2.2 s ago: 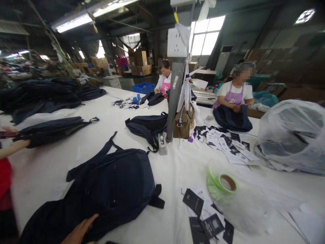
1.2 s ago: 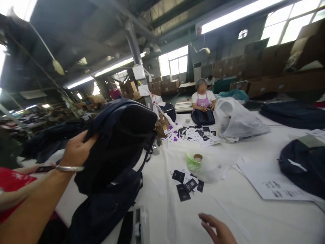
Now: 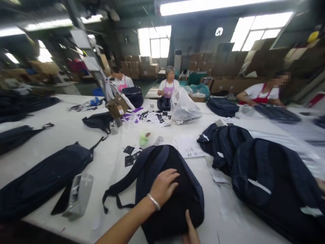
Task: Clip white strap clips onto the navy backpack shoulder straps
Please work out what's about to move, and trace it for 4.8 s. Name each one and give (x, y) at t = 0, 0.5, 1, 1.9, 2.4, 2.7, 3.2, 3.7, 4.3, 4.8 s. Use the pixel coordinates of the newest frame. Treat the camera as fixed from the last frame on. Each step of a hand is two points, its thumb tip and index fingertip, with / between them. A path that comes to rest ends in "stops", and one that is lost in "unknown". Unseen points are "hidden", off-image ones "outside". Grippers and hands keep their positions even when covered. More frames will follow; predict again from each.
navy backpack: (168, 190) (168, 191) (168, 194) hidden hidden hidden (176, 197) (177, 196) (174, 194) (176, 191)
left hand: (177, 185)/(180, 176) (154, 201)/(152, 198) (169, 160)/(171, 159) unknown

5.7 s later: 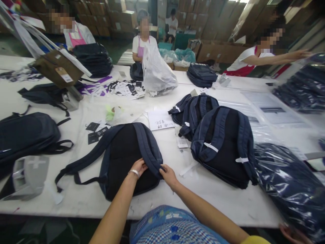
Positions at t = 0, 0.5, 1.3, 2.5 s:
left hand: (148, 160)/(148, 158) (150, 162)/(149, 159) (146, 168)/(150, 171) (149, 165)/(150, 163)
right hand: (160, 169)/(158, 166) (160, 171)/(158, 169) (154, 170)/(151, 172) (155, 176)/(153, 178)

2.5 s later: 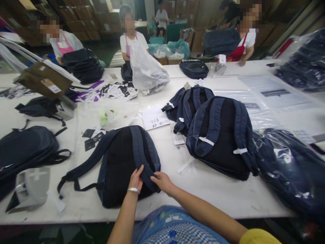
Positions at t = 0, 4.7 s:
navy backpack: (128, 166) (129, 179)
left hand: (143, 166)/(144, 164) (136, 192)/(135, 189)
right hand: (150, 177)/(148, 178) (147, 190)/(151, 191)

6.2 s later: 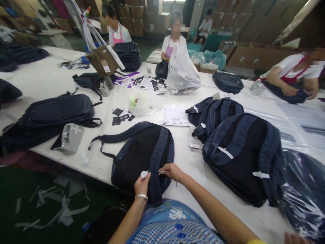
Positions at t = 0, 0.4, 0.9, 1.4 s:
white strap clip: (144, 174) (149, 174) stops
right hand: (162, 174)/(158, 173) (154, 173)/(155, 174) stops

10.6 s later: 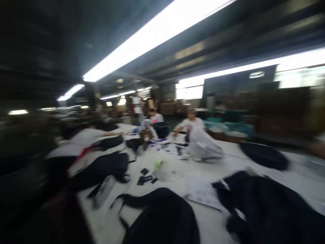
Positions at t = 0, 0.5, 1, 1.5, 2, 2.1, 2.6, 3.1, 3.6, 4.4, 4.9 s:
navy backpack: (161, 220) (161, 220) outside outside outside outside outside outside outside outside outside

